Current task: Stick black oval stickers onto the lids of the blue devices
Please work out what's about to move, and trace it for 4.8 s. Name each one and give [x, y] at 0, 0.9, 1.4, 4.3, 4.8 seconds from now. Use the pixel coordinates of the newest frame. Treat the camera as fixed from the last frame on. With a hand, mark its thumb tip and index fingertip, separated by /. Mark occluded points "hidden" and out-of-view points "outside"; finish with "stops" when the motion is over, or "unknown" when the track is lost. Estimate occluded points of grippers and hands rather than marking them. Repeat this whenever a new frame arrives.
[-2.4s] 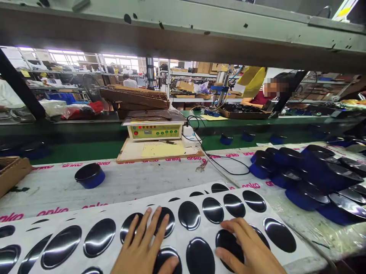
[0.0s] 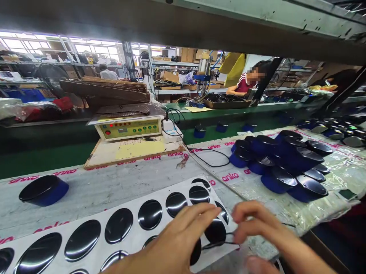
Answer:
white sheet of black oval stickers: [106, 253] [107, 241] [109, 246] stops
bunch of black sticker edge trimmings: [218, 244] [176, 203] [176, 203] hidden hidden
left hand: [212, 258]/[217, 213] [185, 191]/[185, 204] [185, 191]/[181, 206] unknown

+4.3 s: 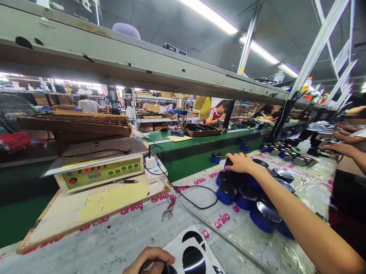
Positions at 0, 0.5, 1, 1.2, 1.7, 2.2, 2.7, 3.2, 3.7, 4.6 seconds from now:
white sheet of black oval stickers: [186, 255] [186, 255] [186, 255] [186, 255] [186, 255] [186, 255] [186, 255] [186, 255] [186, 255] outside
bunch of black sticker edge trimmings: hidden hidden outside outside outside [170, 271] outside outside outside hidden
right hand: [227, 163]/[227, 157] [206, 156]/[208, 152] [228, 172]/[226, 164] [238, 185]/[230, 175] outside outside/[177, 265] outside/[175, 262] outside/[186, 265] outside/[186, 265] outside

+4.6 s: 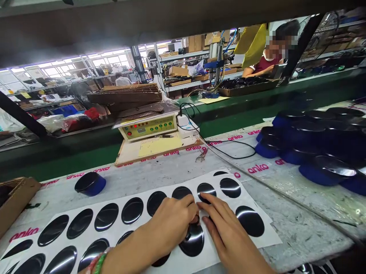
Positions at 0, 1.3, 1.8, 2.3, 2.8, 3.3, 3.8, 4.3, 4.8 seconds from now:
white sheet of black oval stickers: [146, 227] [149, 223] [153, 223] [153, 223] [153, 223] [158, 220] [162, 241] stops
bunch of black sticker edge trimmings: hidden [154, 236] [192, 195] [192, 193] [181, 210] [165, 237] [173, 236] [179, 236] [178, 246]
left hand: [188, 216]/[194, 221] [165, 215]/[145, 227] [187, 191]/[204, 184] [191, 187]/[196, 188] [187, 193]/[187, 196] [166, 223]/[180, 205] [172, 220]/[180, 225] [179, 230]/[191, 220] [174, 231]/[187, 239]
right hand: [208, 217]/[197, 205] [211, 218]/[200, 207] [203, 207]/[199, 191] [203, 206]/[201, 191] [203, 207]/[201, 191] [202, 212]/[194, 197] [196, 219]/[188, 202] [200, 220]/[191, 200] [202, 226]/[190, 205]

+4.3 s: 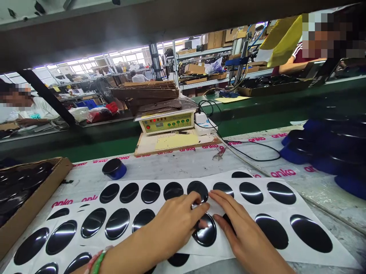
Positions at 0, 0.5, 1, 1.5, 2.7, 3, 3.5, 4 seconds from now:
white sheet of black oval stickers: [186, 211] [186, 211] [186, 211] [186, 211] [194, 217] stops
bunch of black sticker edge trimmings: [197, 226] [197, 235] [181, 247] [180, 204] [163, 197] [173, 231] hidden hidden
left hand: [197, 221]/[209, 213] [193, 220]/[206, 230] [195, 246]/[188, 249] [188, 191]/[203, 185] [173, 187]/[160, 194] [171, 222]/[184, 211] [176, 223]/[187, 227] [180, 228]/[189, 222]
right hand: [218, 215]/[210, 195] [220, 221]/[209, 200] [214, 225]/[206, 203] [218, 230]/[209, 196] [212, 216]/[205, 196] [212, 216]/[201, 198] [201, 230]/[193, 211] [202, 229]/[192, 211]

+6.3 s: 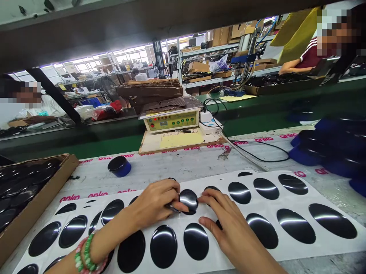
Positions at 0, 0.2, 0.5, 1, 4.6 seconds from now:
white sheet of black oval stickers: [206, 217] [207, 215] [213, 214] stops
bunch of black sticker edge trimmings: [172, 207] [133, 203] [126, 229] [136, 235] [233, 232]
left hand: [184, 204]/[176, 205] [148, 186]/[139, 199] [137, 224]/[123, 220] [138, 224]/[133, 206] [162, 198]/[173, 194]
right hand: [204, 214]/[195, 201] [207, 212]/[196, 200] [184, 228]/[184, 214] [177, 229]/[175, 228] [225, 226]/[216, 224]

